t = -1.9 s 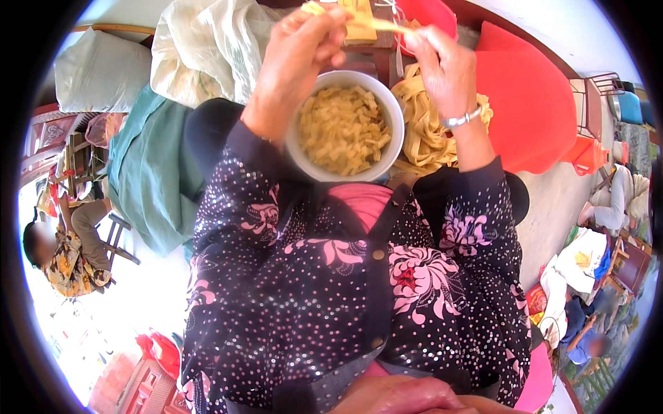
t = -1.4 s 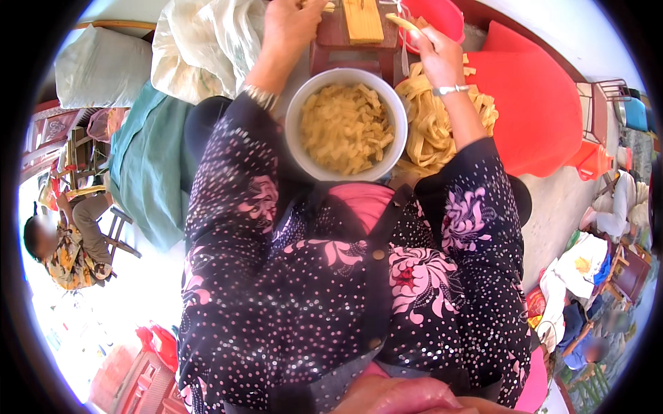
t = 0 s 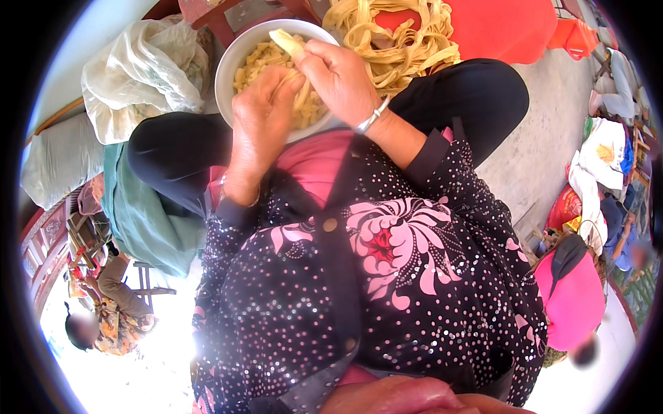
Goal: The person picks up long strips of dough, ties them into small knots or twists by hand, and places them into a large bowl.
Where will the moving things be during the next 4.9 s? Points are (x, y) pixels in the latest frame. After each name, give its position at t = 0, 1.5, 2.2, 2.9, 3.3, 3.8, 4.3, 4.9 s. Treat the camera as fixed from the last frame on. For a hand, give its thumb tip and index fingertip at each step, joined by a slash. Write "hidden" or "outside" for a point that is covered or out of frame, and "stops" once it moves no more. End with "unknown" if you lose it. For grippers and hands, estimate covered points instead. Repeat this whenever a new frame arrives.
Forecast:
bunch of long yellow dough strips: (298, 64) (311, 97) (307, 85) (279, 57) outside outside outside outside
left hand: (297, 87)/(298, 82) (290, 65)/(327, 67) (278, 63)/(308, 75) (234, 54)/(246, 52) outside outside outside (270, 55)/(277, 60)
right hand: (300, 61)/(304, 72) (322, 70)/(324, 63) (331, 87)/(337, 82) (306, 60)/(318, 62) outside outside outside (312, 1)/(308, 9)

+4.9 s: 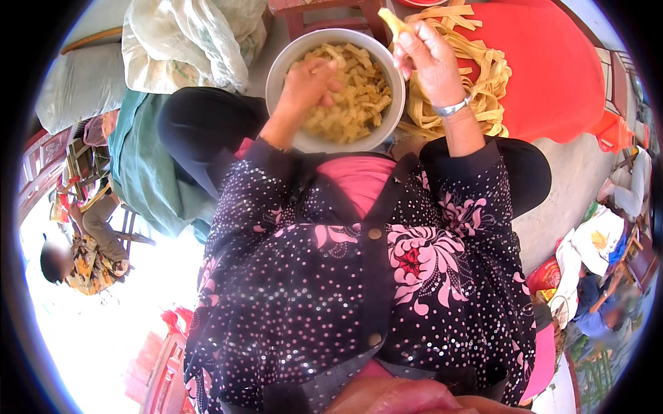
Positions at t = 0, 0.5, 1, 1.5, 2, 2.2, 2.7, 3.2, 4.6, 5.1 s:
bunch of long yellow dough strips: (395, 25) (377, 119) (331, 158) (333, 147) (338, 134) (340, 143) (354, 136) (366, 120) (357, 94) (349, 102)
left hand: (336, 64)/(338, 68) (375, 92)/(393, 110) (374, 98)/(384, 114) (328, 134)/(334, 143) (341, 135)/(341, 129) (342, 128)/(343, 117) (352, 108)/(365, 105) (364, 124)/(365, 86) (311, 65)/(354, 73) (335, 87)/(347, 92)
right hand: (403, 34)/(395, 39) (325, 153)/(327, 144) (289, 218)/(291, 209) (342, 116)/(344, 116) (344, 121)/(344, 128) (350, 125)/(347, 121) (368, 111)/(341, 114) (377, 94)/(361, 109) (395, 120)/(397, 122) (367, 115)/(365, 128)

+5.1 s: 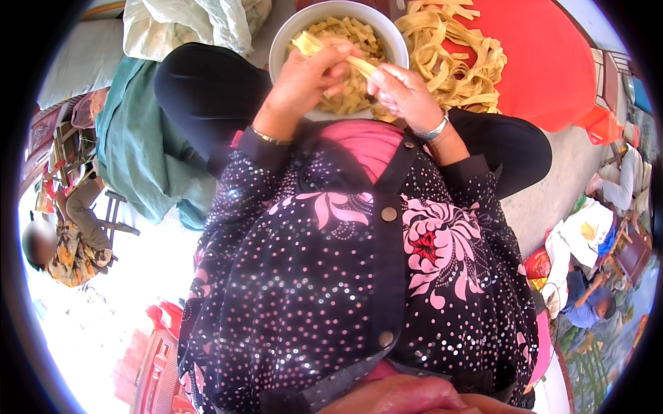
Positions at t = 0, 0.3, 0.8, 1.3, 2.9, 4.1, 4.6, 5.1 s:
bunch of long yellow dough strips: (357, 64) (360, 49) (391, 5) outside (359, 69) (391, 81) (382, 81) (389, 89)
left hand: (346, 47)/(356, 55) (323, 29)/(332, 33) outside outside/(333, 7) (365, 65)/(363, 61) (386, 83)/(395, 52) (393, 67)/(399, 59) (378, 53)/(413, 76)
right hand: (374, 78)/(370, 93) (388, 56)/(394, 74) outside outside (373, 60)/(369, 78) (408, 68)/(392, 83) (401, 64)/(392, 62) (428, 70)/(396, 71)

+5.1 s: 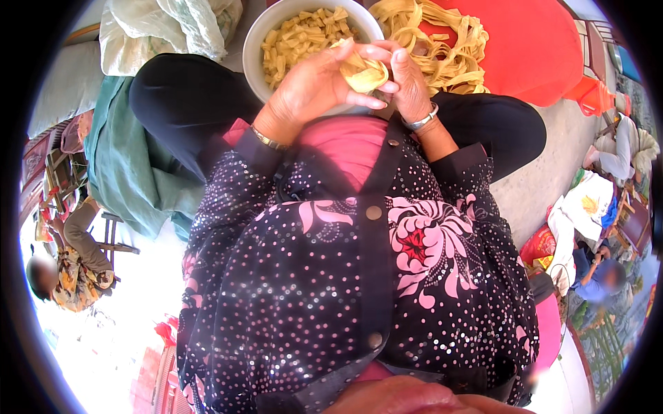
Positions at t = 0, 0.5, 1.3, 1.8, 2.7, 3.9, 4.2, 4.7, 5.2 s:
bunch of long yellow dough strips: (363, 72) (349, 57) (338, 38) (339, 54) (339, 79) (339, 58) (339, 73) (343, 62) (354, 72)
left hand: (344, 36)/(386, 55) (315, 23)/(355, 34) (303, 17)/(306, 18) unknown
right hand: (401, 47)/(369, 54) (388, 62)/(383, 70) (366, 46)/(372, 62) outside (326, 92)/(332, 98) (346, 45)/(341, 63) (344, 56)/(344, 76) (363, 50)/(349, 70) (373, 43)/(359, 45)

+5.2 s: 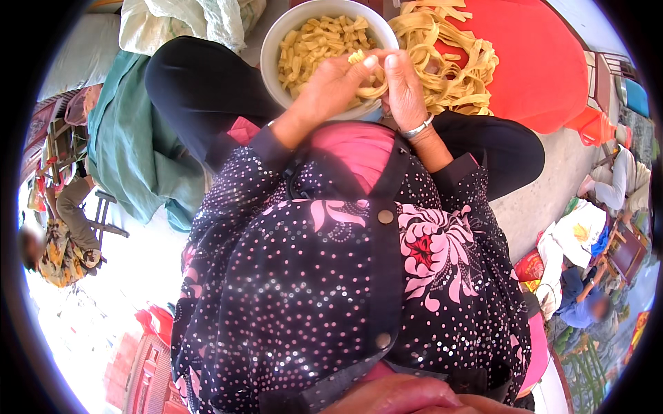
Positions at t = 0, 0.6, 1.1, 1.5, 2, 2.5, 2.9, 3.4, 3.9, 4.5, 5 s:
bunch of long yellow dough strips: (369, 81) (379, 75) (363, 70) (351, 11) outside (345, 47) (350, 56) (368, 41) (366, 48) (357, 65) (356, 66)
left hand: (374, 63)/(380, 61) (342, 34)/(378, 47) (360, 54)/(365, 62) outside outside (343, 44)/(349, 45) (347, 50)/(367, 65) (344, 44)/(350, 59) (363, 63)/(366, 64) (357, 67)/(357, 60) (349, 64)/(352, 57)
right hand: (391, 56)/(376, 55) (427, 75)/(410, 81) (377, 81)/(373, 87) (380, 22)/(393, 30) outside (361, 53)/(367, 46) (355, 73)/(346, 89) (374, 49)/(374, 42) (374, 53)/(374, 58) (364, 66)/(369, 63) (364, 67)/(368, 60)

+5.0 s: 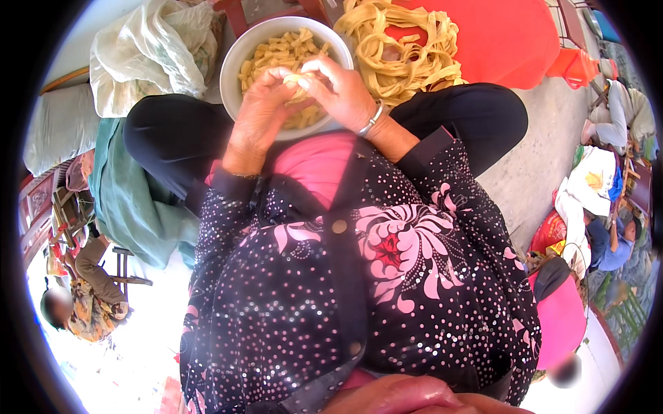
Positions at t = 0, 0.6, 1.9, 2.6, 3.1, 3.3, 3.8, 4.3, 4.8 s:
bunch of long yellow dough strips: (296, 83) (300, 71) (309, 63) (306, 82) (302, 82) (299, 80) (286, 57) outside outside
left hand: (289, 83)/(290, 75) (280, 72)/(285, 56) (312, 71)/(322, 58) (265, 58)/(302, 58) (292, 68)/(305, 75) (290, 68)/(297, 74) (264, 46)/(267, 44) outside outside
right hand: (302, 81)/(306, 73) (313, 62)/(303, 65) (328, 55)/(310, 67) (340, 63)/(323, 68) (310, 88)/(316, 80) (308, 85)/(313, 79) (306, 60)/(312, 54) outside outside

